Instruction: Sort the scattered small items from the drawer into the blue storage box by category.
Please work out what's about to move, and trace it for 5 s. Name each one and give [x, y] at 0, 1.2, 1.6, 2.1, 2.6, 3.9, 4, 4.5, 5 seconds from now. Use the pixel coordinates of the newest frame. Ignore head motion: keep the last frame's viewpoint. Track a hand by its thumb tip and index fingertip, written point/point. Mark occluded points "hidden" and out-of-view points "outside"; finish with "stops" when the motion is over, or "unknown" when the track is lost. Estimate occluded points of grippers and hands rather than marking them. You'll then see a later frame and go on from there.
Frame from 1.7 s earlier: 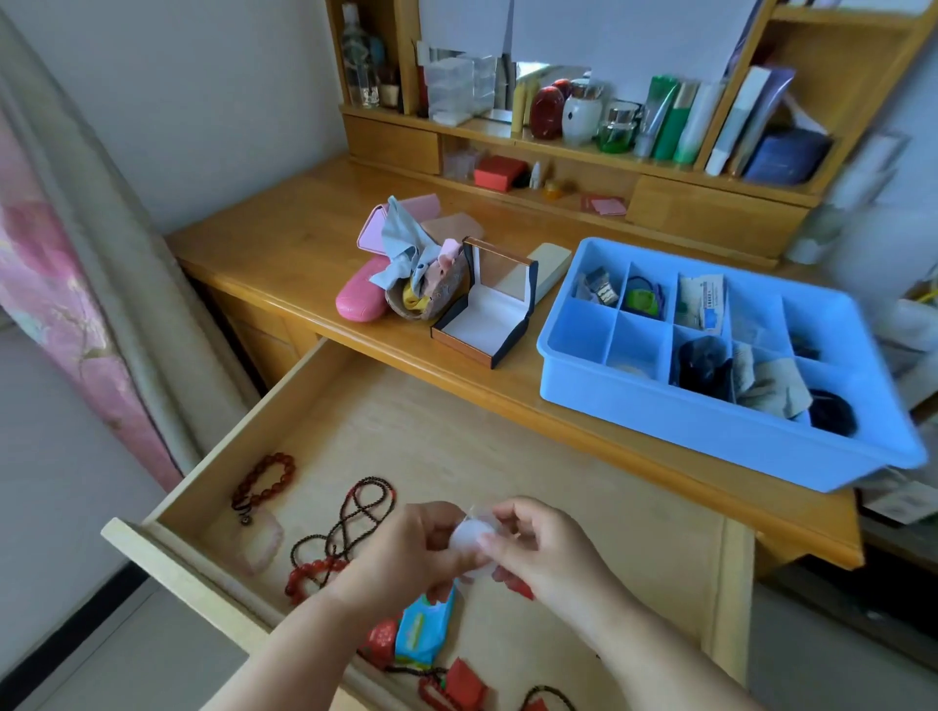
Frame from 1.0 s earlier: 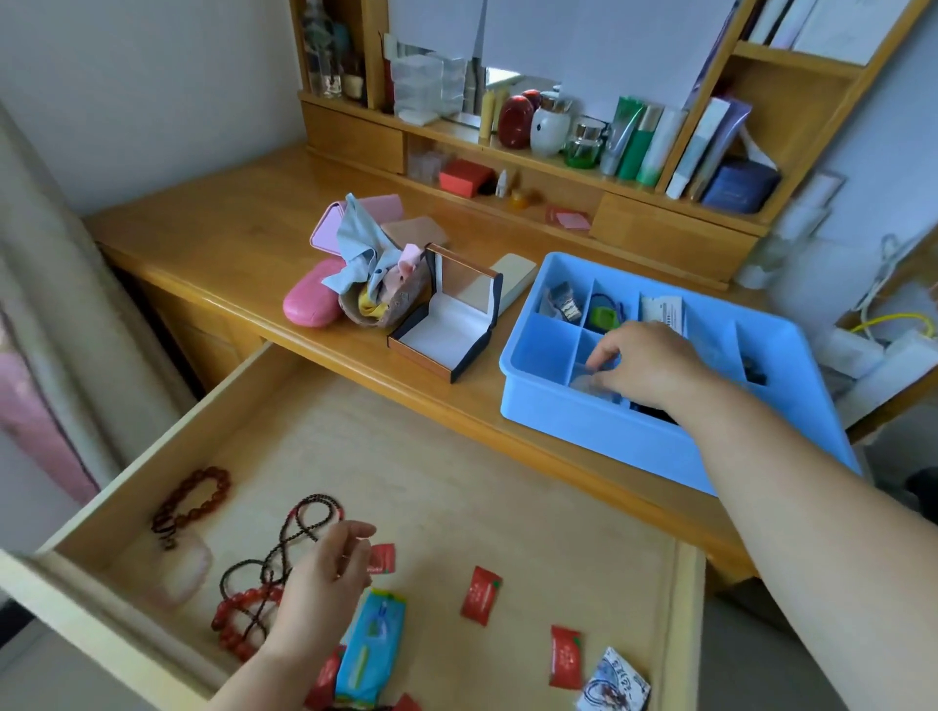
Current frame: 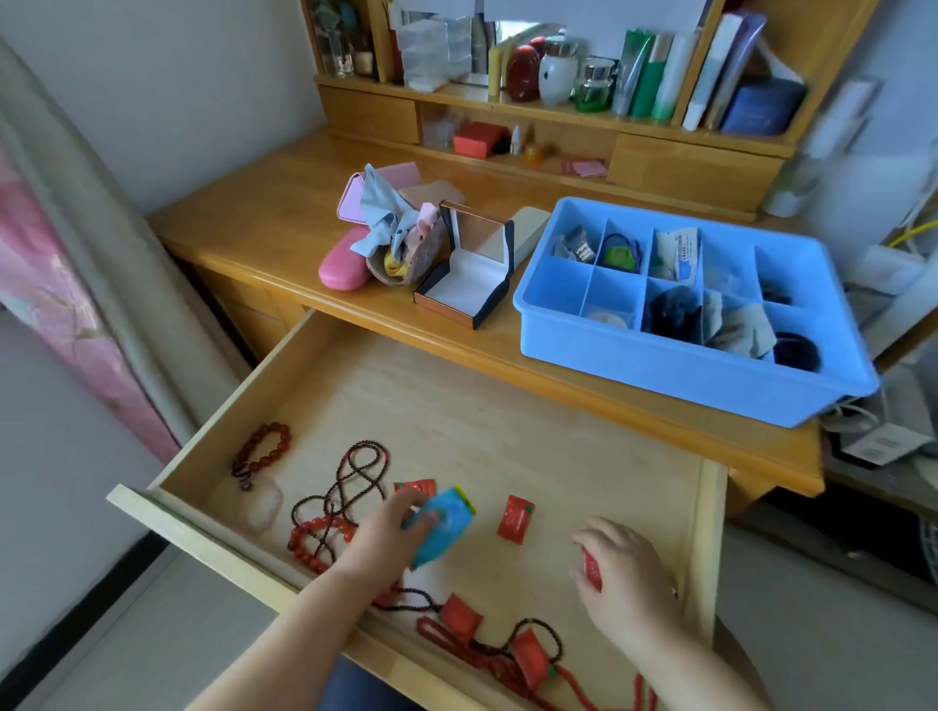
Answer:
small white printed box: hidden [612, 587] [588, 570] [619, 409] [613, 264] [617, 292] stops
blue wipes pack: [441, 525] [502, 458] stops
small red packet: [416, 490] [416, 490] [416, 490] [416, 490] [416, 490] hidden hidden [370, 496] hidden
small red packet: [591, 569] [591, 569] [591, 569] [591, 569] [591, 569] [571, 572] [580, 562] [581, 581] [583, 603]
small red packet: [460, 617] [460, 617] [473, 587] [449, 463] [449, 463] [447, 484] [450, 484] hidden hidden
left hand: [436, 508]/[432, 507] [438, 515]/[442, 505] [475, 591]/[470, 583] [442, 495]/[441, 460] [434, 482]/[430, 456] [452, 492]/[430, 475] [453, 499]/[434, 488] [375, 483]/[386, 472] [396, 566]/[385, 556]
right hand: [567, 566]/[567, 531] [590, 600]/[597, 540] [568, 561]/[564, 549] [626, 396]/[618, 385] [598, 265]/[614, 248] [560, 561]/[558, 540] [566, 555]/[563, 544] [515, 531]/[511, 502] [566, 572]/[548, 568]

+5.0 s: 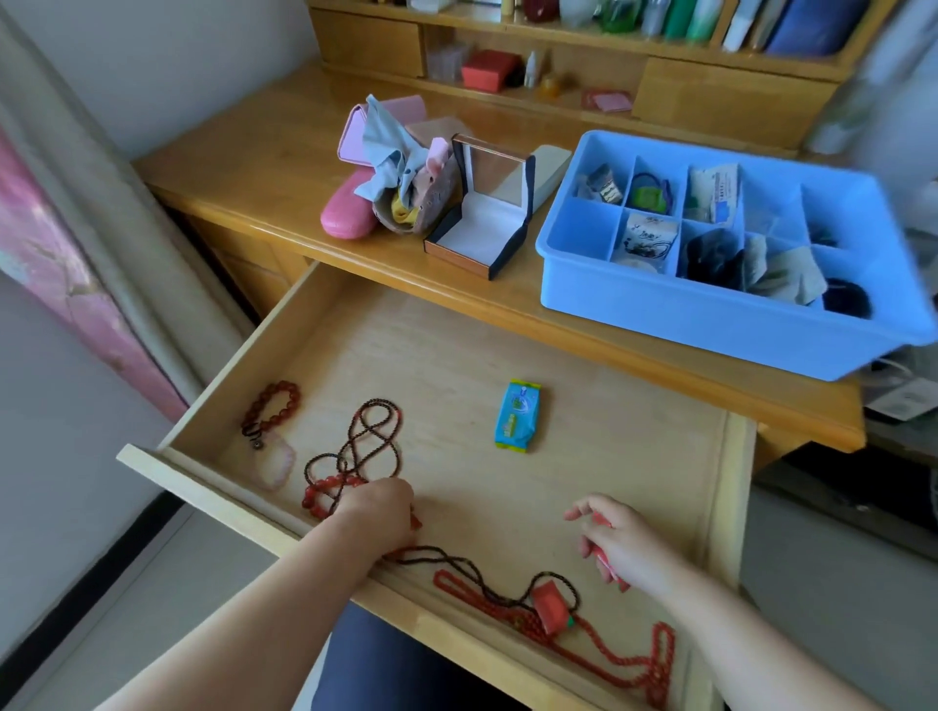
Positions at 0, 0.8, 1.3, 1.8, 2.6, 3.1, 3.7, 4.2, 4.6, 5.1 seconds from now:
small red packet: hidden hidden [415, 479] [459, 484] [550, 495] [590, 500] [600, 433] [566, 242] [562, 195] [529, 188]
small red packet: [551, 607] [568, 573] [602, 582] [616, 567] [587, 471] [631, 486] [616, 413] [712, 235] [639, 235] [649, 231]
left hand: [413, 522]/[401, 512] [401, 551]/[400, 521] [412, 451]/[415, 468] [375, 480]/[372, 478] [585, 488]/[596, 503] [646, 503]/[645, 506] [642, 437]/[651, 423] [599, 237]/[607, 243] [587, 186]/[599, 189] [562, 187]/[574, 184]
right hand: [585, 527]/[568, 524] [568, 570]/[554, 576] [588, 566]/[560, 549] [584, 532]/[574, 531] [587, 445]/[581, 431] [629, 430]/[616, 408] [626, 408]/[625, 410] [691, 244]/[717, 235] [630, 228]/[635, 221] [628, 187]/[651, 185]

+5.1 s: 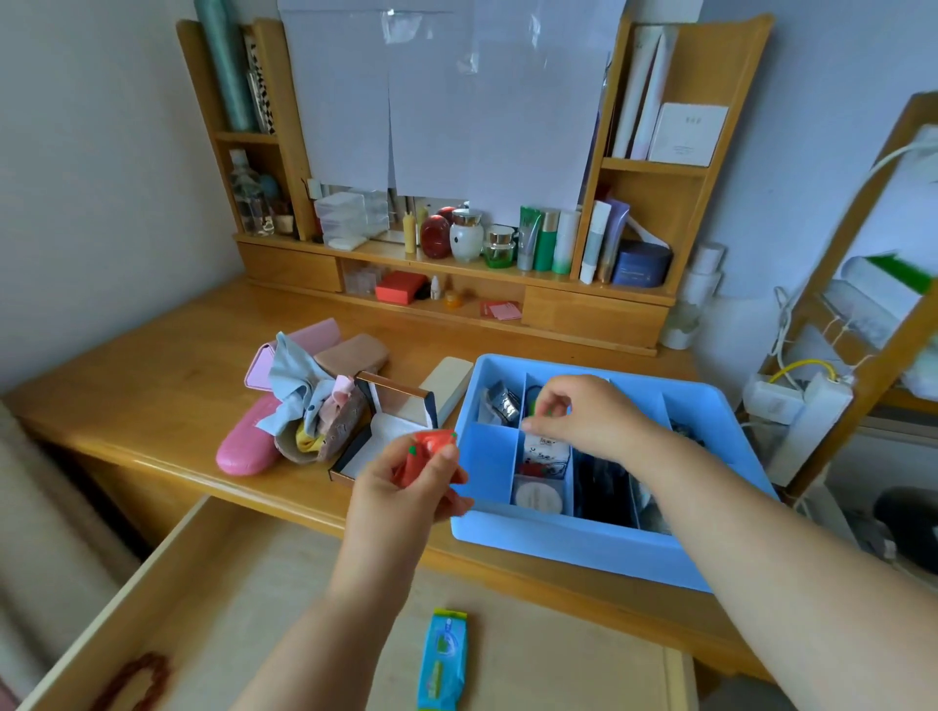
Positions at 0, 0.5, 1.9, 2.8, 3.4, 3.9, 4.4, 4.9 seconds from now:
small red packet: [415, 460] [446, 574] [437, 634] [448, 643] [456, 651] [438, 688] outside [486, 659]
left hand: [451, 446]/[459, 446] [483, 552]/[482, 575] [474, 585]/[483, 614] [438, 644]/[453, 670] [510, 633]/[491, 666] [427, 666]/[437, 679] [443, 671]/[443, 676] [486, 590]/[500, 654]
right hand: [516, 424]/[536, 421] [559, 435]/[557, 438] [521, 519]/[520, 510] [568, 458]/[551, 466] [506, 591]/[508, 598] [537, 452]/[529, 460] [516, 454]/[531, 423] [476, 675]/[490, 675]

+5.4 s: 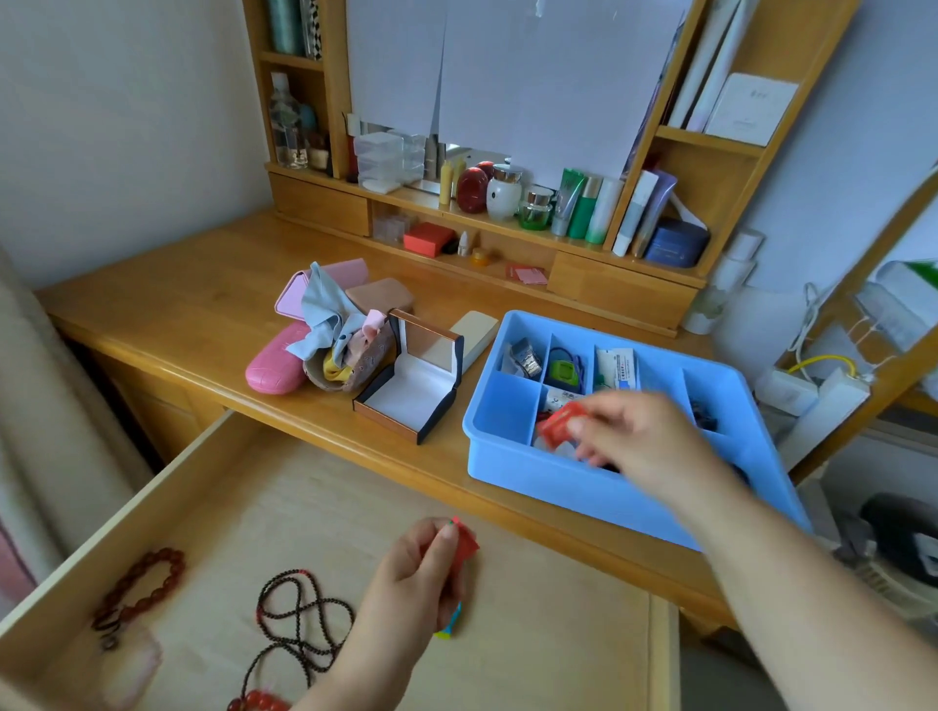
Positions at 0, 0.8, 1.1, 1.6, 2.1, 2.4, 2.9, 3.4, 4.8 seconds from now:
blue wipes pack: [450, 619] [450, 619] [450, 619] [450, 619] [450, 619] [450, 619] [450, 619] [450, 619] [496, 628]
small red packet: [460, 550] [438, 576] [466, 556] [431, 585] [404, 608] [390, 619] [496, 581] [571, 418] [560, 427]
left hand: [448, 531]/[468, 553] [466, 560]/[445, 585] [524, 536]/[517, 559] [383, 640]/[396, 632] [387, 640]/[398, 629] [403, 625]/[417, 579] [482, 523]/[494, 485] [368, 612]/[379, 593] [490, 641]/[493, 627]
right hand: [569, 423]/[551, 422] [566, 400]/[566, 408] [527, 543]/[519, 541] [562, 409]/[564, 416] [554, 419]/[561, 428] [558, 403]/[549, 407] [474, 589]/[465, 611] [572, 406]/[575, 410] [503, 616]/[506, 578]

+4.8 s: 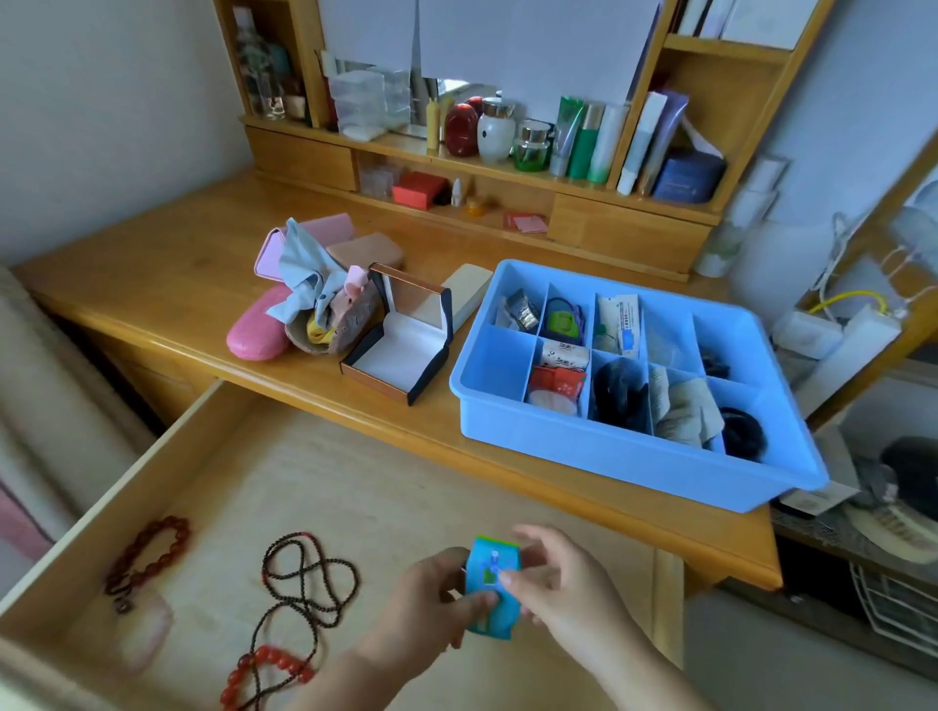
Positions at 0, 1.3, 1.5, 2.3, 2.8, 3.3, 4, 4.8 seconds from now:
blue wipes pack: [492, 586] [541, 380] [554, 384] stops
dark red bead bracelet: [148, 556] [148, 556] [148, 556] [184, 579] [426, 598] [471, 604] [492, 495] hidden
open brown jewelry box: [399, 339] [399, 339] [399, 339] [399, 339] [399, 339] [408, 340] [422, 363] [422, 363]
left hand: [488, 598]/[492, 584] [389, 612]/[411, 598] [371, 628]/[389, 614] [177, 622]/[195, 577] [409, 561]/[422, 551] [378, 374]/[393, 370] [473, 519]/[484, 509] [194, 581]/[205, 556]
right hand: [500, 574]/[502, 537] [531, 386]/[533, 383] [530, 414]/[543, 376] [479, 710]/[476, 710] [423, 590]/[407, 579] [480, 595]/[476, 641] [494, 448]/[477, 478] [486, 339]/[502, 359]

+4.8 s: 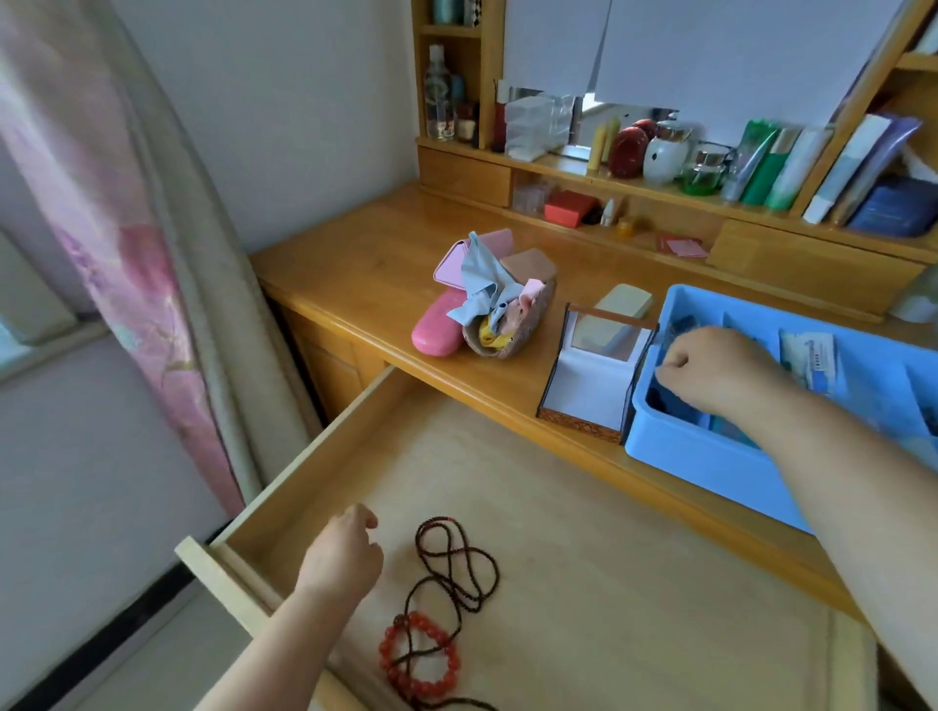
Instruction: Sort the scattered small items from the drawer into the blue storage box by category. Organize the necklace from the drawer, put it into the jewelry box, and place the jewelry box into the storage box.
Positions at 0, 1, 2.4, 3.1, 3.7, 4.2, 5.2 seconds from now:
orange-red bead bracelet: [419, 654] [419, 654] [509, 668] [709, 616] [793, 602] [728, 398] hidden
long dark bead necklace: [453, 575] [453, 575] [453, 575] [640, 707] [495, 621] [470, 586] hidden
blue divided storage box: [799, 410] [799, 410] [799, 410] [799, 410] [799, 410] [799, 410] [837, 364]
left hand: [366, 539]/[373, 520] [533, 481]/[547, 479] [507, 663]/[491, 676] [647, 667]/[663, 666] [496, 616]/[525, 632] [485, 611]/[520, 582] [744, 438]/[732, 363]
right hand: [666, 363]/[685, 384] [669, 458]/[641, 443] outside [671, 555]/[644, 559] [728, 546]/[692, 529] [701, 378]/[669, 378] [860, 461]/[867, 420]

